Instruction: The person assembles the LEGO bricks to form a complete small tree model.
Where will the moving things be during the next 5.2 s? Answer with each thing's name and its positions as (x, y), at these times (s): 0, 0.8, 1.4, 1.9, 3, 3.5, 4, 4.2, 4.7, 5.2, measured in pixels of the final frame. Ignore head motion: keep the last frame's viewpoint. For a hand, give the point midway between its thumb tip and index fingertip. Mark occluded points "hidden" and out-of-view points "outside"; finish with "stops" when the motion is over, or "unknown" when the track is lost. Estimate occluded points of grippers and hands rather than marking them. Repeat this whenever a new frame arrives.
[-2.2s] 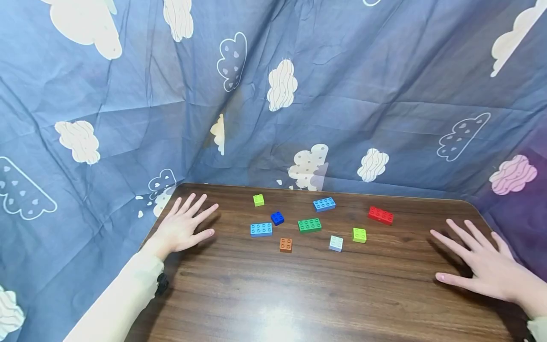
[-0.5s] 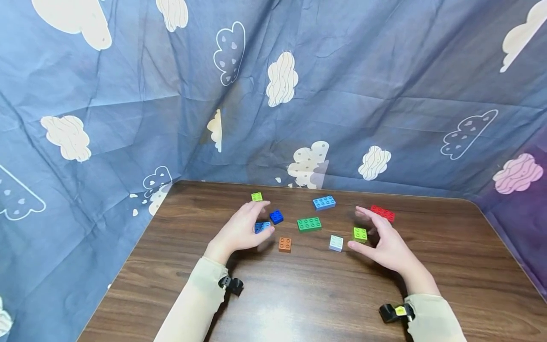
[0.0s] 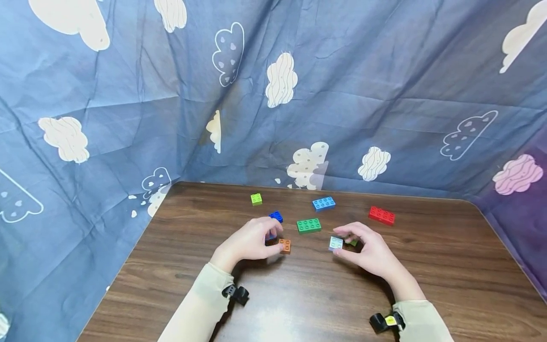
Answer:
orange square brick: (285, 245) (285, 243) (299, 235) (312, 233) hidden hidden hidden hidden hidden hidden
pale gray square brick: (336, 244) (338, 233) (331, 238) (323, 227) (315, 230) stops
light blue long brick: (270, 235) (261, 227) stops
left hand: (291, 238) (299, 246) (314, 235) (322, 234) stops
right hand: (344, 242) (348, 235) (338, 238) (332, 225) (323, 229) stops

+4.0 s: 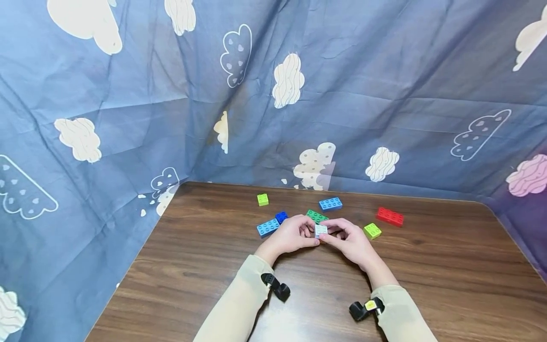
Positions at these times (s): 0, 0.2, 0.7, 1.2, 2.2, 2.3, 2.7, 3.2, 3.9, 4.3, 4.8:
right hand: (329, 230) (330, 231) (329, 232) (329, 232) (329, 231) (331, 230) (353, 217) (381, 220) (380, 229) stops

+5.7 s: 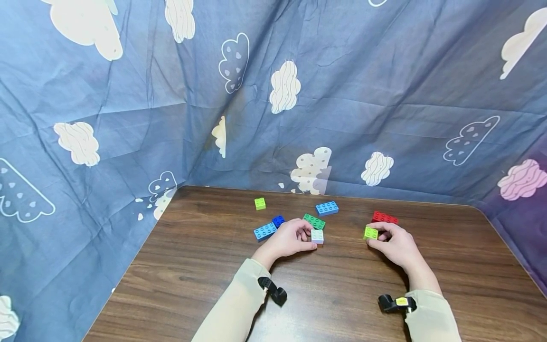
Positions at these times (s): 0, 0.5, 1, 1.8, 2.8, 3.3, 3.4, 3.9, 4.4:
lime green square brick: (371, 234) (371, 231) (364, 226) (344, 224) (322, 229) stops
right hand: (377, 234) (376, 231) (371, 226) (350, 224) (329, 230) stops

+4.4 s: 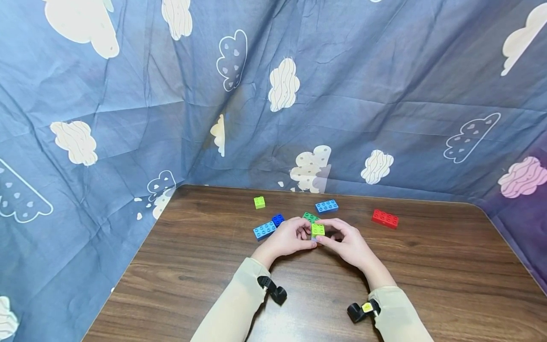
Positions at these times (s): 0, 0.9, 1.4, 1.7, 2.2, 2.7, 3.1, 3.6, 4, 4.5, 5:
left hand: (323, 239) (324, 239) (324, 239) (323, 239) (320, 233) (301, 215) (279, 213) (275, 225) (276, 228) stops

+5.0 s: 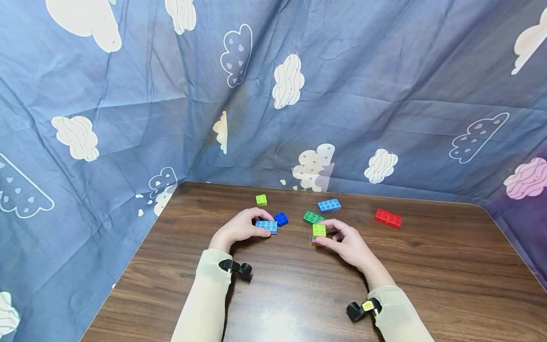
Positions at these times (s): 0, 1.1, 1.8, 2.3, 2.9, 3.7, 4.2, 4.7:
light blue long brick: (267, 226) (289, 214) (304, 220) (307, 224) stops
left hand: (280, 228) (303, 213) (321, 220) (324, 225) (325, 226) stops

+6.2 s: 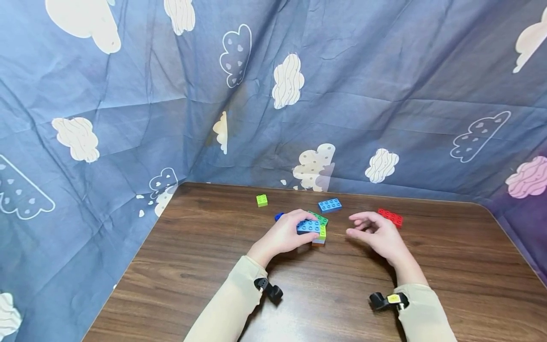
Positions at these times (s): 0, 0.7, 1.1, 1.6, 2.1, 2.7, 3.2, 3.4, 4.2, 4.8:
red long brick: (391, 217) (391, 217) (391, 217) (388, 220) (388, 220) (389, 218) (383, 212) (379, 210) (356, 218) (342, 224)
right hand: (357, 224) (402, 211) (399, 214) (393, 218) (393, 218) (393, 216) (389, 210) (386, 209) (359, 215) (345, 223)

